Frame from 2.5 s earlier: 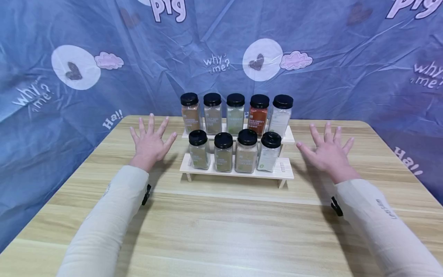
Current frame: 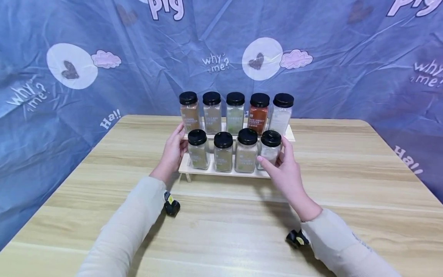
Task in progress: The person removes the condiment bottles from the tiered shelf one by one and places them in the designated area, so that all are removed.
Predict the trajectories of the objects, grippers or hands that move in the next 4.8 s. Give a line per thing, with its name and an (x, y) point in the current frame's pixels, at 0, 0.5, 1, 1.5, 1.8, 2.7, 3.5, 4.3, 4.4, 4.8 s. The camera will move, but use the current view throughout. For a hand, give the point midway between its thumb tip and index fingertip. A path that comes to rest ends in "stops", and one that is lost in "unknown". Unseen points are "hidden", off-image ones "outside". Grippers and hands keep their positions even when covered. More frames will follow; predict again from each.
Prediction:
black-lidded jar of white seasoning: (269, 151) (268, 151) (272, 151) (281, 144) (287, 138) (316, 114) (316, 116) (310, 132) (309, 134) (307, 139)
right hand: (273, 145) (273, 146) (276, 147) (286, 141) (292, 134) (323, 108) (325, 111) (318, 127) (318, 129) (315, 135)

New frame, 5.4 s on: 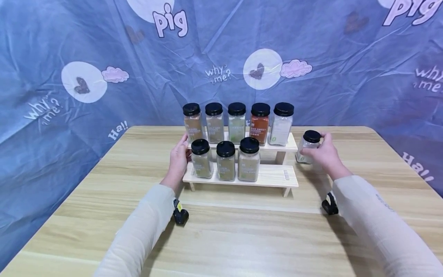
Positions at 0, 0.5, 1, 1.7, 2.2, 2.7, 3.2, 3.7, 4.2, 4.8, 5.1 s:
black-lidded jar of beige powder: (248, 159) (248, 159) (248, 159) (248, 159) (248, 159) (248, 159) (249, 159) (248, 159) (249, 159) (253, 159) (257, 155)
right hand: (316, 143) (321, 123) (311, 134) (270, 154) (259, 158) (254, 159) (250, 160) (247, 160) (247, 160) (252, 160) (255, 156)

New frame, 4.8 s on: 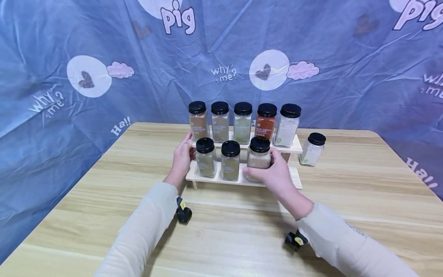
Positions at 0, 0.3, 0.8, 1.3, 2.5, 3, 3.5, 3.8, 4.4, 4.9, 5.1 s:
black-lidded jar of beige powder: (258, 159) (262, 156) (270, 152) (281, 149) (323, 145) (342, 143) (343, 144) (341, 143) (337, 147) (335, 147) (333, 147)
right hand: (257, 160) (260, 157) (268, 152) (279, 147) (324, 143) (343, 142) (346, 144) (343, 144) (340, 149) unknown

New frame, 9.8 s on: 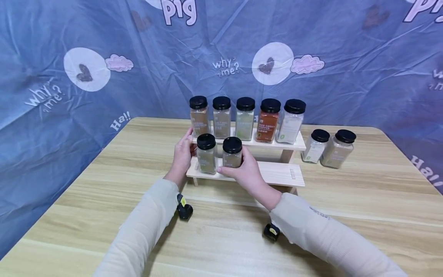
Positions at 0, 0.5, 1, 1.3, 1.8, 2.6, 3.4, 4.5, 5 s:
black-lidded jar of olive-brown spice: (232, 157) (232, 157) (236, 156) (238, 154) (248, 146) (276, 133) (318, 131) (366, 143) (378, 143)
right hand: (228, 159) (228, 160) (231, 159) (233, 156) (242, 146) (271, 135) (310, 132) (359, 142) (372, 141)

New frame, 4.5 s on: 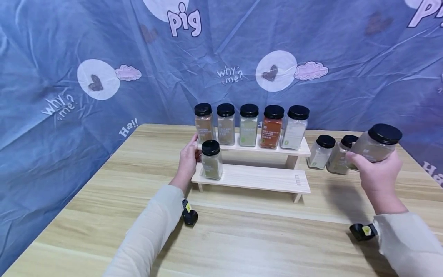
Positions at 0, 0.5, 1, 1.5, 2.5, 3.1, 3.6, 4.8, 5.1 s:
black-lidded jar of olive-brown spice: (372, 148) (381, 148) (381, 149) (379, 150) (372, 159) (370, 160) (360, 167) stops
right hand: (365, 146) (379, 145) (380, 148) (378, 151) (367, 160) (365, 162) unknown

